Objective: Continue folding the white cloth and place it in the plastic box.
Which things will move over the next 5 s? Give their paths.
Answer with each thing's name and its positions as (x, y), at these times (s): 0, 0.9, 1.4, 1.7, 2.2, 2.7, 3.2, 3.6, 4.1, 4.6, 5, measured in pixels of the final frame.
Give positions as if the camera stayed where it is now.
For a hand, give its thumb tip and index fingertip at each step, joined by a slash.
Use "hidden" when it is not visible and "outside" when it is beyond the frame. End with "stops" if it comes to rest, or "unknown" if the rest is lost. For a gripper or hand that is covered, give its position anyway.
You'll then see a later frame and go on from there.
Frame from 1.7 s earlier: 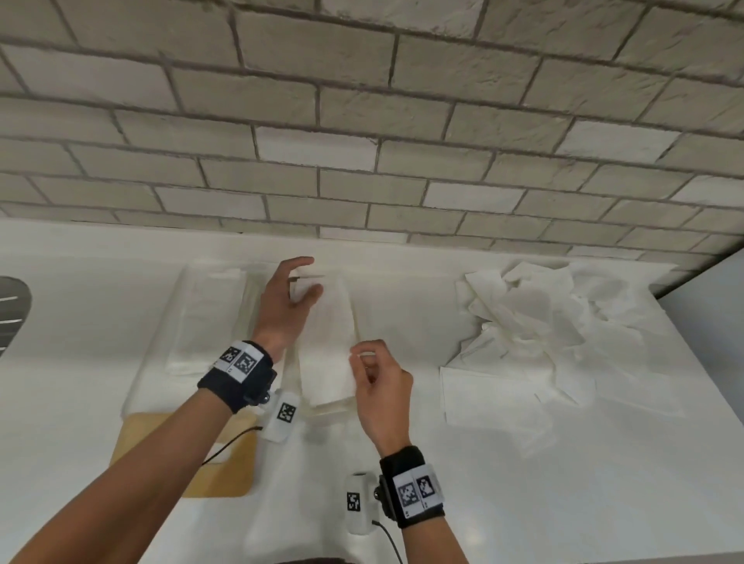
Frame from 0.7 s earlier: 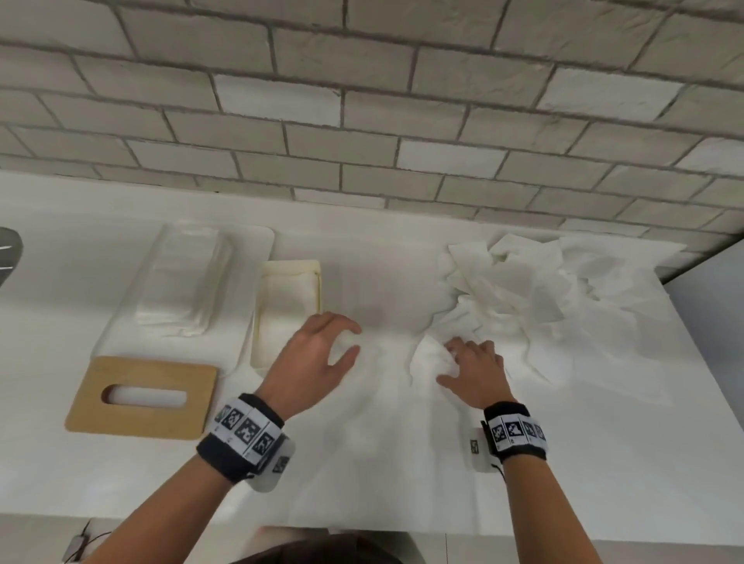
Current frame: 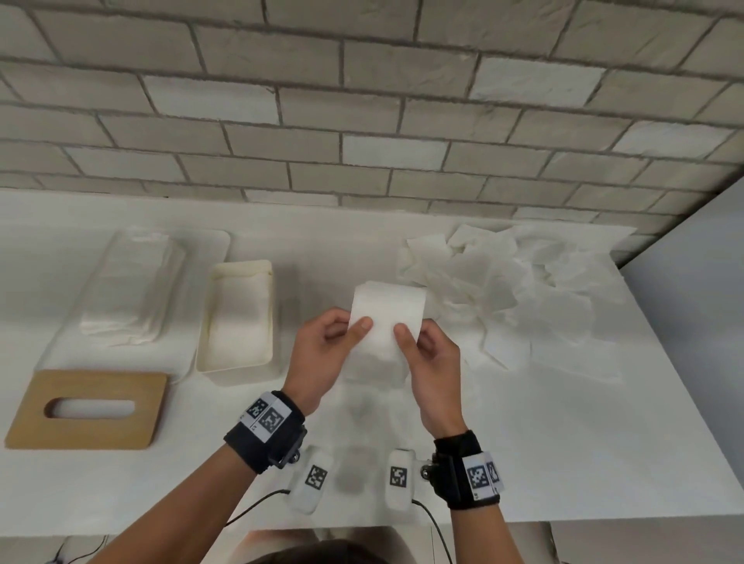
white cloth sheet: (386, 323) (237, 314) (238, 319) (238, 319) (238, 319) hidden hidden hidden hidden hidden hidden
white cloth sheet: hidden (421, 364) (442, 354) (413, 371) (392, 326) (213, 291) (96, 281) (138, 271) (212, 309) (235, 312) (224, 310)
white cloth sheet: hidden hidden hidden hidden hidden (294, 298) (210, 310) (181, 344) hidden hidden hidden
left hand: (366, 321)/(361, 328) (246, 321)/(247, 302) (320, 333)/(320, 317) (382, 365)/(373, 366) (377, 314)/(381, 313) (203, 253)/(207, 287) (81, 241)/(103, 257) (133, 230)/(151, 249) (207, 291)/(207, 263) (252, 322)/(252, 283) (322, 344)/(325, 328)
right hand: (402, 328)/(401, 333) (251, 323)/(256, 319) (437, 369)/(467, 359) (429, 383)/(441, 376) (408, 336)/(424, 330) (316, 293)/(311, 289) (240, 328)/(240, 263) (216, 269)/(228, 250) (251, 333)/(248, 319) (383, 329)/(367, 307) (400, 347)/(392, 336)

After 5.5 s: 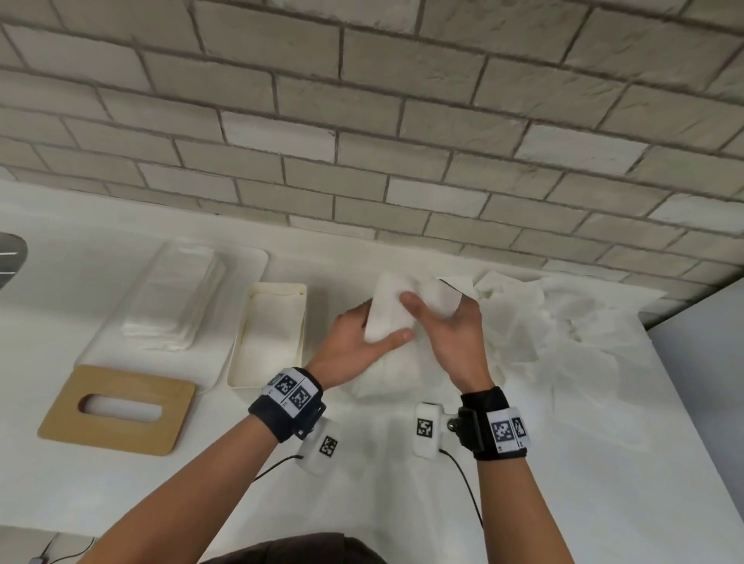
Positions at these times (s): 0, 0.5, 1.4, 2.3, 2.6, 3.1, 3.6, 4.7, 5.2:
white cloth sheet: (405, 326) (342, 310) (158, 318) (177, 319) (196, 327) (209, 304) (190, 308) (207, 335) (162, 315)
white cloth sheet: hidden hidden (246, 339) (262, 334) hidden hidden hidden hidden hidden
white cloth sheet: hidden hidden hidden hidden hidden (285, 307) (268, 334) hidden hidden
white cloth sheet: hidden hidden hidden hidden hidden hidden hidden (198, 275) (216, 315)
left hand: (408, 329)/(398, 306) (314, 288)/(329, 290) (135, 294)/(155, 299) (173, 290)/(179, 284) (201, 302)/(204, 290) (179, 289)/(201, 292) (160, 287)/(181, 293) (227, 305)/(223, 295) (164, 277)/(169, 277)
right hand: (409, 293)/(416, 288) (371, 297)/(381, 333) (262, 322)/(261, 307) (271, 316)/(292, 286) (207, 303)/(221, 301) (303, 291)/(310, 289) (279, 331)/(294, 307) (261, 292)/(260, 303) (265, 330)/(293, 300)

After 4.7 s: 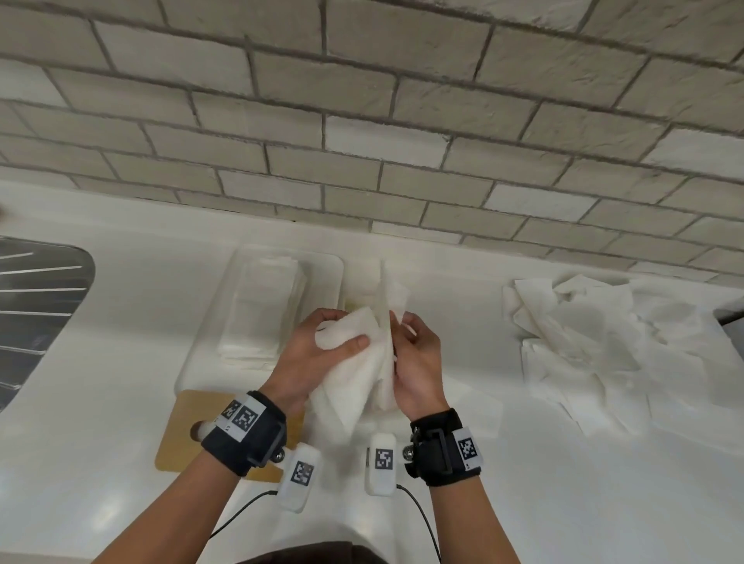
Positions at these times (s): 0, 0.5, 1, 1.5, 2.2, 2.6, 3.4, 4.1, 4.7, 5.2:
white cloth sheet: (346, 366) (291, 344) (314, 348) (337, 355) (312, 336) (338, 317) (337, 328) (334, 325) (326, 325) (378, 338)
white cloth sheet: (389, 320) (373, 351) (382, 376) (382, 376) (382, 376) hidden hidden hidden hidden hidden
white cloth sheet: hidden (324, 293) (345, 293) (381, 314) (400, 310) (400, 314) (385, 331) (395, 339) (374, 353) hidden
left hand: (369, 335)/(351, 321) (294, 305)/(289, 302) (311, 312)/(319, 308) (319, 314)/(333, 316) (278, 311)/(309, 300) (372, 292)/(370, 307) (349, 288)/(358, 289) (334, 304)/(342, 263) (330, 301)/(323, 278) (386, 280)/(389, 262)
right hand: (389, 316)/(387, 327) (379, 350)/(402, 318) (389, 301)/(389, 292) (399, 307)/(413, 312) (414, 281)/(419, 267) (424, 250)/(436, 265) (405, 306)/(414, 298) (411, 317)/(419, 317) (399, 367)/(406, 326) (406, 359)/(437, 326)

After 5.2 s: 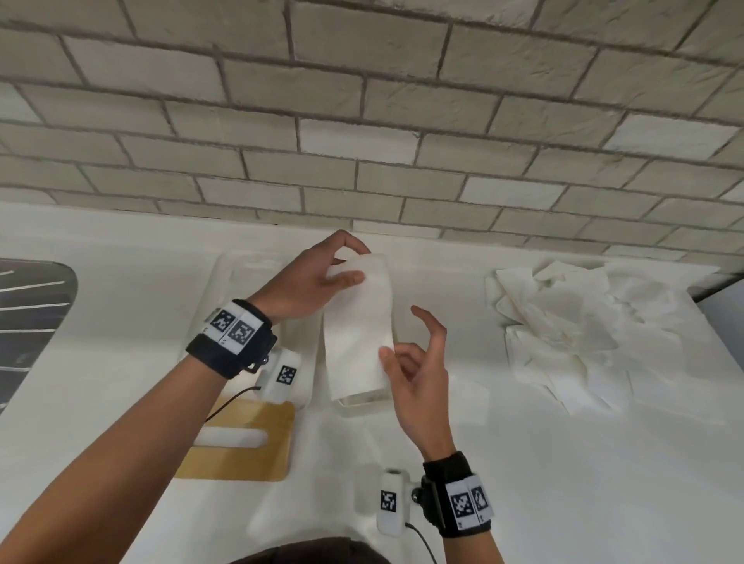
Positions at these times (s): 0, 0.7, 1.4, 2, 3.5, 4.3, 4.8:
white cloth sheet: (358, 329) (369, 352) (375, 357) hidden hidden hidden hidden
white cloth sheet: (467, 398) (467, 398) (452, 358) (364, 338) (374, 347) stops
bunch of white cloths: hidden hidden (563, 362) (563, 362) (600, 336) (572, 376) (559, 394)
left hand: (363, 273)/(366, 255) (362, 399)/(379, 340) (404, 338)/(393, 336) (365, 308)/(374, 291) (480, 352)/(483, 348) (519, 365)/(522, 328) (572, 311)/(565, 309)
right hand: (387, 348)/(415, 314) (407, 344)/(404, 344) (449, 342)/(455, 341) (387, 367)/(388, 347) (559, 349)/(565, 331) (589, 377)/(591, 358) (614, 344)/(610, 330)

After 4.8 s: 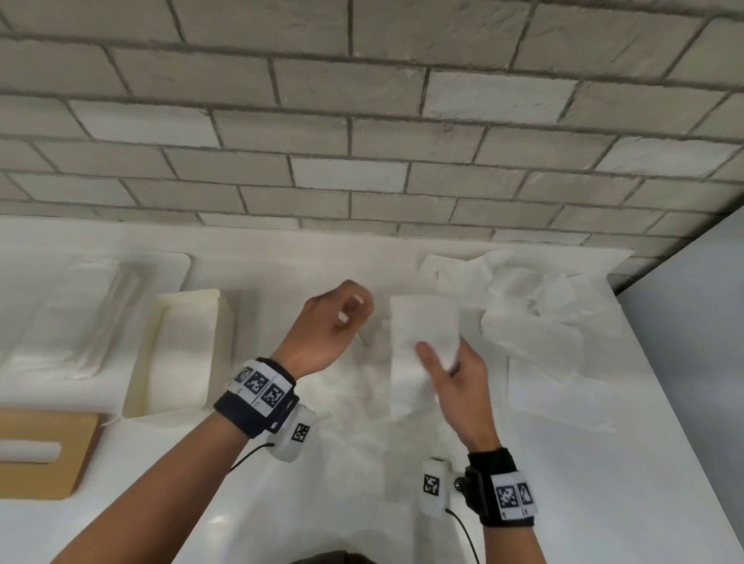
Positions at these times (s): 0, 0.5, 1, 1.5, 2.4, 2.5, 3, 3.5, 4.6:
white cloth sheet: (421, 349) (437, 370) (377, 380) (98, 357) (62, 366) (62, 362) (93, 347) (93, 347) hidden
white cloth sheet: hidden hidden hidden hidden (284, 369) (284, 369) (310, 361) (295, 316) outside
left hand: (373, 308)/(371, 305) (369, 348)/(371, 339) (383, 313)/(370, 292) (256, 305)/(258, 310) (168, 349)/(183, 327) (179, 374)/(194, 339) (194, 359)/(199, 340) (276, 330)/(276, 310) (66, 363)/(68, 339)
right hand: (424, 345)/(425, 328) (449, 373)/(454, 360) (362, 359)/(392, 352) (225, 327)/(274, 316) (146, 389)/(162, 373) (171, 376)/(176, 368) (324, 371)/(335, 365) (347, 317)/(336, 324) (165, 247)/(172, 233)

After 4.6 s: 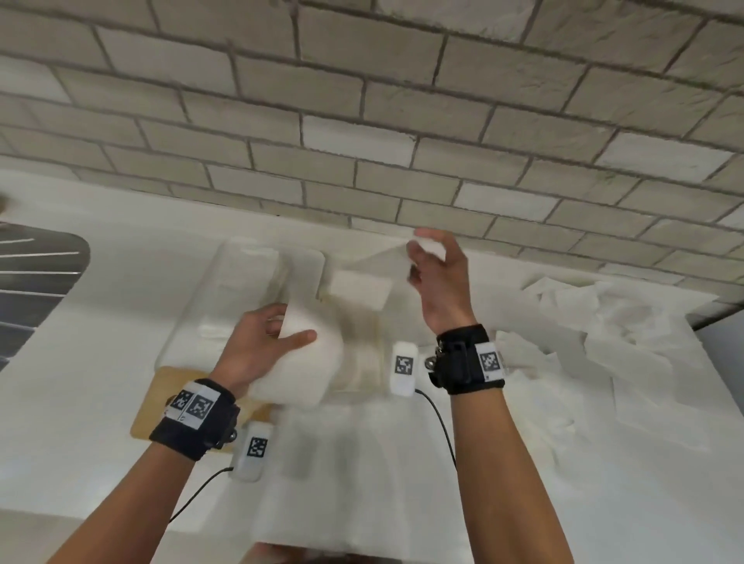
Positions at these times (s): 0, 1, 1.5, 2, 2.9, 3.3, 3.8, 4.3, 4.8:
white cloth sheet: (302, 347) (296, 308) (343, 302) (349, 332) (356, 310) (356, 310) hidden hidden hidden
white cloth sheet: (370, 279) (351, 337) hidden hidden hidden hidden hidden hidden hidden
white cloth sheet: hidden (448, 365) (448, 365) (448, 365) (441, 353) (441, 338) (359, 316) (349, 340) (359, 344)
left hand: (318, 335)/(307, 315) (280, 285)/(286, 270) (331, 272)/(330, 257) (343, 322)/(349, 309) (423, 358)/(428, 318) (442, 309)/(436, 299) (348, 276)/(331, 296) (361, 338)/(365, 315) (378, 348)/(373, 307)
right hand: (412, 250)/(415, 238) (372, 316)/(367, 313) (362, 331)/(388, 303) (368, 370)/(359, 359) (462, 359)/(466, 357) (513, 303)/(473, 298) (385, 344)/(397, 329) (366, 359)/(371, 346) (507, 375)/(515, 366)

